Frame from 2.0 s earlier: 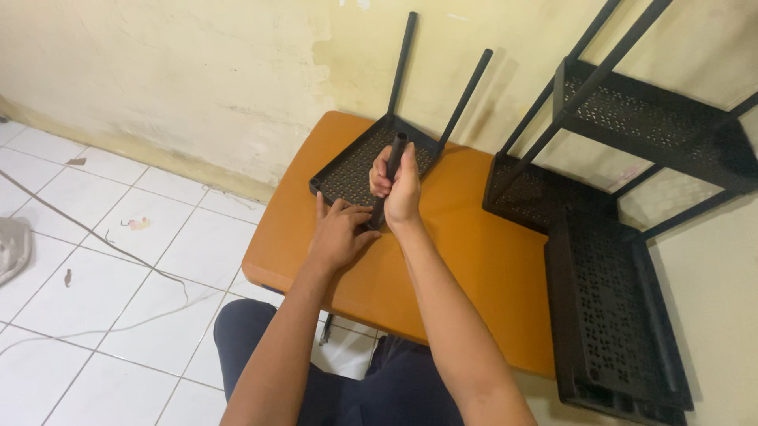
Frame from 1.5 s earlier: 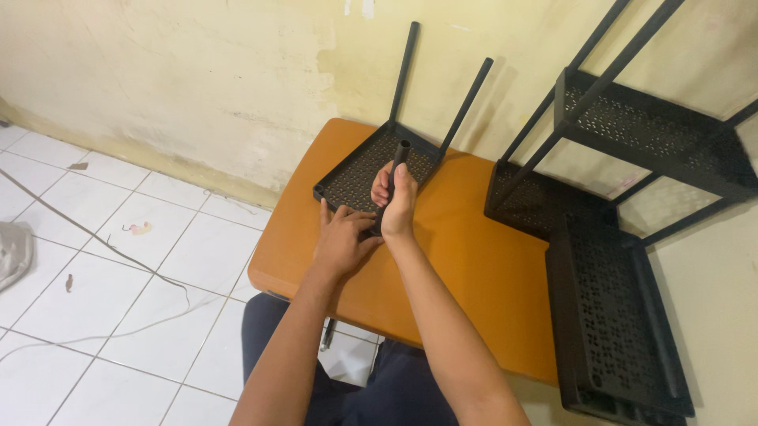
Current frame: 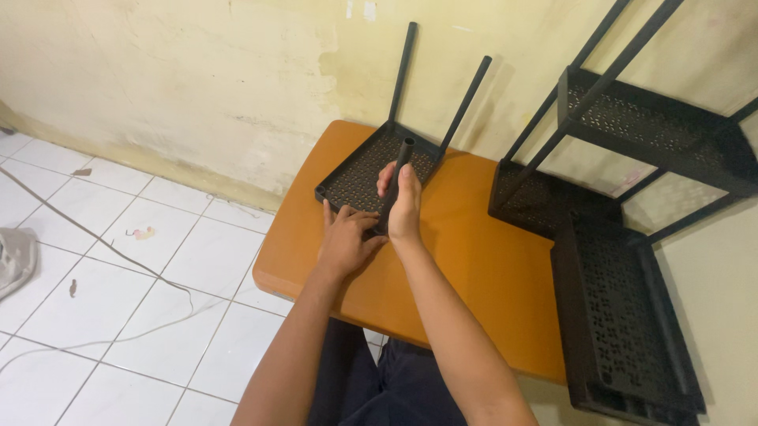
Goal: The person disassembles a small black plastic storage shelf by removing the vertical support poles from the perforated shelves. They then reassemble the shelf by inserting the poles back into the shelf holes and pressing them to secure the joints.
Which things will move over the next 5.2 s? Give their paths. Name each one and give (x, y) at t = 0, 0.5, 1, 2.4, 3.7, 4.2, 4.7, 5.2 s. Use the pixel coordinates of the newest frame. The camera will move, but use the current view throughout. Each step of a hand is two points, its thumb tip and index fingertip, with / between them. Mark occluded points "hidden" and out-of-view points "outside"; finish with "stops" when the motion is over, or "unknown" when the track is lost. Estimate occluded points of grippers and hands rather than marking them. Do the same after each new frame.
right hand: (408, 167)/(388, 177) (420, 152)/(394, 182) (421, 149)/(396, 182) (414, 150)/(393, 174) (416, 152)/(391, 178) (420, 145)/(395, 181) (416, 149)/(394, 183) (415, 152)/(389, 178)

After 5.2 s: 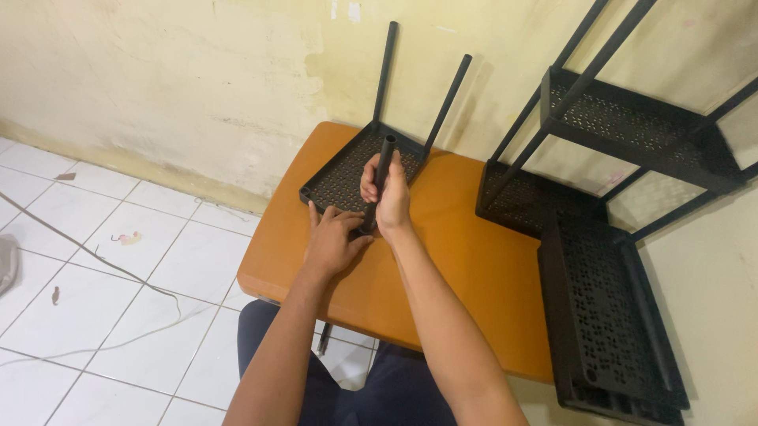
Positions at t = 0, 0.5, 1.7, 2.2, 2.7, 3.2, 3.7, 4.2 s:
right hand: (398, 152)/(374, 178) (392, 160)/(376, 194) (394, 167)/(378, 201) (393, 179)/(372, 185) (362, 172)/(372, 198) (364, 182)/(367, 182) (348, 187)/(365, 200) (362, 183)/(374, 203)

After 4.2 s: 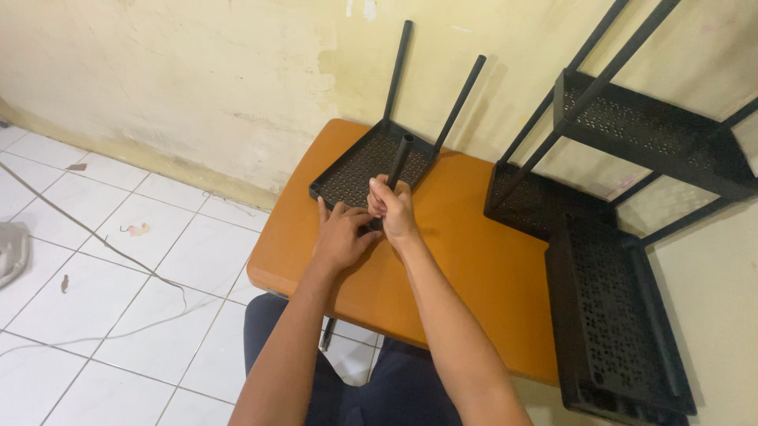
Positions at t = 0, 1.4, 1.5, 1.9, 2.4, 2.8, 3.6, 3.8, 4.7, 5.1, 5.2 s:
black support pole: (392, 181) (391, 179) (392, 179) (388, 182) (397, 171) (403, 189) (353, 224) (370, 235) (562, 277) (618, 301) (629, 305)
left hand: (380, 236)/(374, 221) (379, 228)/(372, 219) (379, 228)/(372, 218) (376, 230)/(374, 220) (378, 234)/(373, 225) (354, 221)/(366, 203) (327, 197)/(314, 171) (339, 194)/(331, 170) (542, 209)/(544, 195) (595, 233)/(595, 219) (611, 239)/(612, 225)
right hand: (374, 179)/(385, 199) (413, 150)/(388, 162) (410, 160)/(388, 159) (397, 173)/(381, 190) (410, 167)/(391, 167) (403, 189)/(399, 165) (389, 274)/(381, 251) (407, 287)/(403, 268) (591, 354)/(599, 331) (657, 369)/(673, 358) (665, 372)/(681, 362)

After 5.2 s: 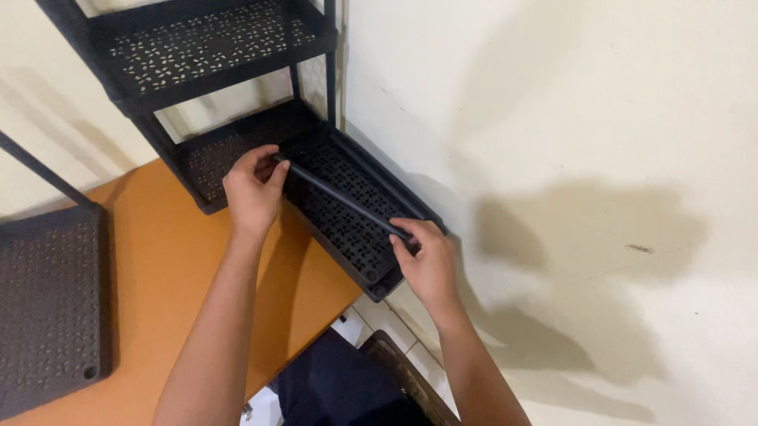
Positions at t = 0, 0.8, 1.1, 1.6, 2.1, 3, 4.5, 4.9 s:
black perforated shelf tray: (38, 308) (38, 308) (38, 308) (38, 308) (34, 292) (44, 290) (57, 303) (57, 304)
black support pole: (346, 200) (348, 204) (367, 198) stops
left hand: (284, 162)/(276, 147) (295, 174)/(290, 155) (262, 193)/(254, 172) (155, 271)/(138, 251) (79, 344)/(52, 333) (61, 371)/(57, 371) (38, 385)/(28, 387) (16, 391)/(12, 383)
right hand: (393, 237)/(395, 219) (382, 241)/(386, 229) (344, 257)/(347, 241) (209, 314)/(205, 291) (87, 294)/(75, 269) (94, 277)/(96, 253) (133, 334)/(109, 305) (130, 361)/(101, 327)

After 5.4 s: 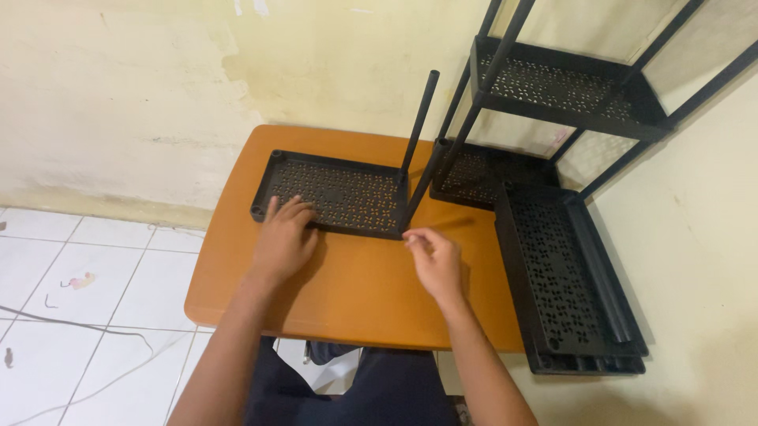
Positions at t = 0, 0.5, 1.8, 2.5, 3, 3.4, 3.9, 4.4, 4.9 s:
black perforated shelf tray: (333, 195) (325, 191) (320, 182) (293, 180) stops
black support pole: (422, 186) (412, 187) (327, 196) (304, 202) (296, 207) (299, 204) (302, 204) (310, 204) (309, 203)
left hand: (313, 231)/(313, 214) (412, 217)/(405, 197) (338, 241)/(332, 222) (350, 256)/(339, 231) (348, 254)/(339, 231) (349, 249)/(338, 229) (348, 248)/(338, 228) (352, 249)/(332, 221) (352, 249)/(332, 221)
right hand: (413, 240)/(408, 237) (407, 210)/(402, 189) (376, 234)/(375, 217) (353, 171)/(342, 190) (349, 167)/(339, 191) (360, 154)/(339, 175) (363, 152)/(342, 173) (369, 158)/(348, 185) (370, 161)/(349, 187)

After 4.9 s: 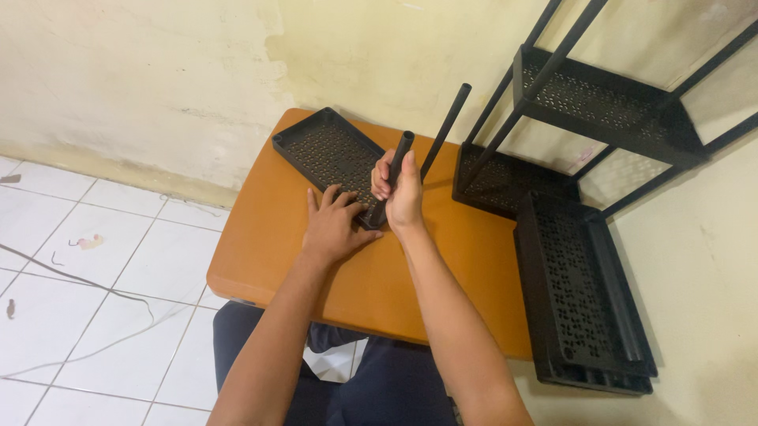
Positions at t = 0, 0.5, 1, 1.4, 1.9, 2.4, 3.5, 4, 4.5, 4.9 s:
right hand: (415, 153)/(389, 176) (404, 158)/(388, 192) (401, 160)/(387, 192) (398, 166)/(384, 201) (407, 157)/(385, 176) (412, 136)/(395, 174) (426, 132)/(395, 159) (372, 167)/(378, 187) (370, 162)/(381, 191) (367, 176)/(375, 196)

